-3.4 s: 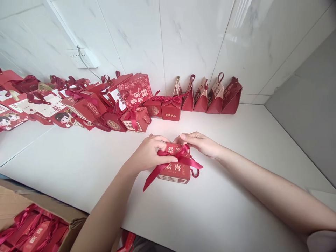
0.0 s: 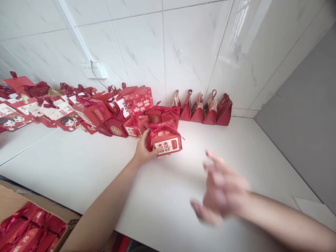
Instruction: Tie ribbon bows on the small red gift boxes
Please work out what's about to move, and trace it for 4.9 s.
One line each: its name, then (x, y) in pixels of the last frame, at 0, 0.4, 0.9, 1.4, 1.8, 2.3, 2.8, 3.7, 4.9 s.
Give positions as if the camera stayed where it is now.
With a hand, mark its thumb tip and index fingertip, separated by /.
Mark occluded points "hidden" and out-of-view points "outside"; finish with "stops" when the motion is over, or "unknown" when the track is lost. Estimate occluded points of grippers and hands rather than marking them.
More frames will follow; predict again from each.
red gift box with white double-happiness panel and bow: (166, 141) (170, 145) (173, 140) (171, 139) (168, 135) (170, 139) (177, 139) (166, 142) (168, 142)
left hand: (162, 149)/(153, 129) (163, 146)/(165, 137) (162, 142)/(167, 137) (166, 146)/(164, 130) (151, 134)/(171, 136) (158, 137)/(181, 148) (161, 138)/(181, 147) unknown
right hand: (181, 182)/(186, 161) (178, 150)/(174, 136) (184, 142)/(176, 136) (177, 154)/(186, 130) (180, 152)/(182, 135) (183, 150)/(186, 131) (184, 147)/(190, 129) (179, 163)/(177, 149) (184, 146)/(183, 138)

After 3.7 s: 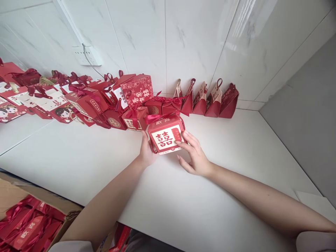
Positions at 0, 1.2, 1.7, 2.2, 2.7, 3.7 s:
red gift box with white double-happiness panel and bow: (166, 134) (168, 135) (166, 138) (172, 138) (170, 135) (163, 148)
right hand: (180, 156)/(178, 143) (185, 138)/(184, 130) (187, 133)/(188, 130) (188, 131)/(188, 131) (196, 121)/(198, 122) (191, 145)/(184, 142)

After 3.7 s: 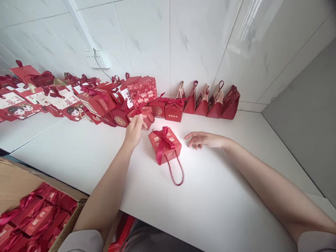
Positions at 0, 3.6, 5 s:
right hand: (192, 144)/(186, 141) (194, 142)/(195, 144) (190, 140)/(190, 143)

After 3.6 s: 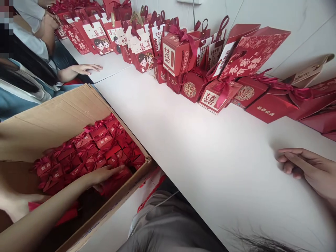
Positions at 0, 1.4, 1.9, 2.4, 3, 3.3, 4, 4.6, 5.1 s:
red gift box with petal lid, bow and cord handles: (218, 97) (218, 97) (218, 97) (219, 88) (255, 146) (280, 174) (280, 171) (276, 167) (275, 167)
right hand: (285, 153)/(279, 155) (284, 148)/(273, 150) (287, 133)/(276, 131) (237, 91)/(242, 78) (274, 147)/(288, 114) outside/(321, 167) outside (314, 233)/(296, 231) (330, 156)/(302, 156)

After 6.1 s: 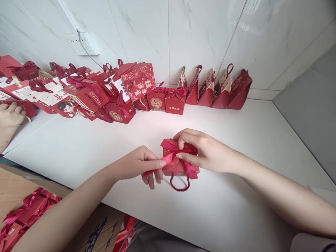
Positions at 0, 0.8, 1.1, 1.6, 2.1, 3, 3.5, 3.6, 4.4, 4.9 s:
left hand: (168, 163)/(162, 182) (176, 189)/(176, 198) (150, 165)/(149, 170) (182, 157)/(180, 150) (174, 166)/(165, 154) (170, 148)/(161, 155) (173, 153)/(161, 155) stops
right hand: (180, 154)/(184, 151) (193, 146)/(186, 145) (198, 136)/(199, 138) (194, 165)/(207, 166) (198, 162)/(200, 158) (206, 172)/(223, 171) (191, 164)/(208, 174) (190, 164)/(207, 175) (197, 169)/(213, 175) (213, 176)/(238, 184)

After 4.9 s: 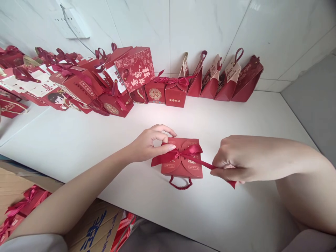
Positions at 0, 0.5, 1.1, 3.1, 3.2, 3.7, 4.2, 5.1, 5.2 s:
red gift box with petal lid, bow and cord handles: (182, 159) (183, 159) (182, 158) (188, 161) (188, 162) (186, 162) (186, 162) (184, 163) (184, 163)
left hand: (175, 148)/(162, 153) (178, 163)/(167, 155) (168, 145)/(160, 147) unknown
right hand: (216, 175)/(244, 184) (218, 170)/(221, 165) (201, 137)/(196, 137) (198, 151)/(197, 157) (198, 153)/(200, 157) (201, 153)/(204, 153) (202, 156)/(208, 158) (200, 158)/(207, 164) (200, 158)/(208, 164)

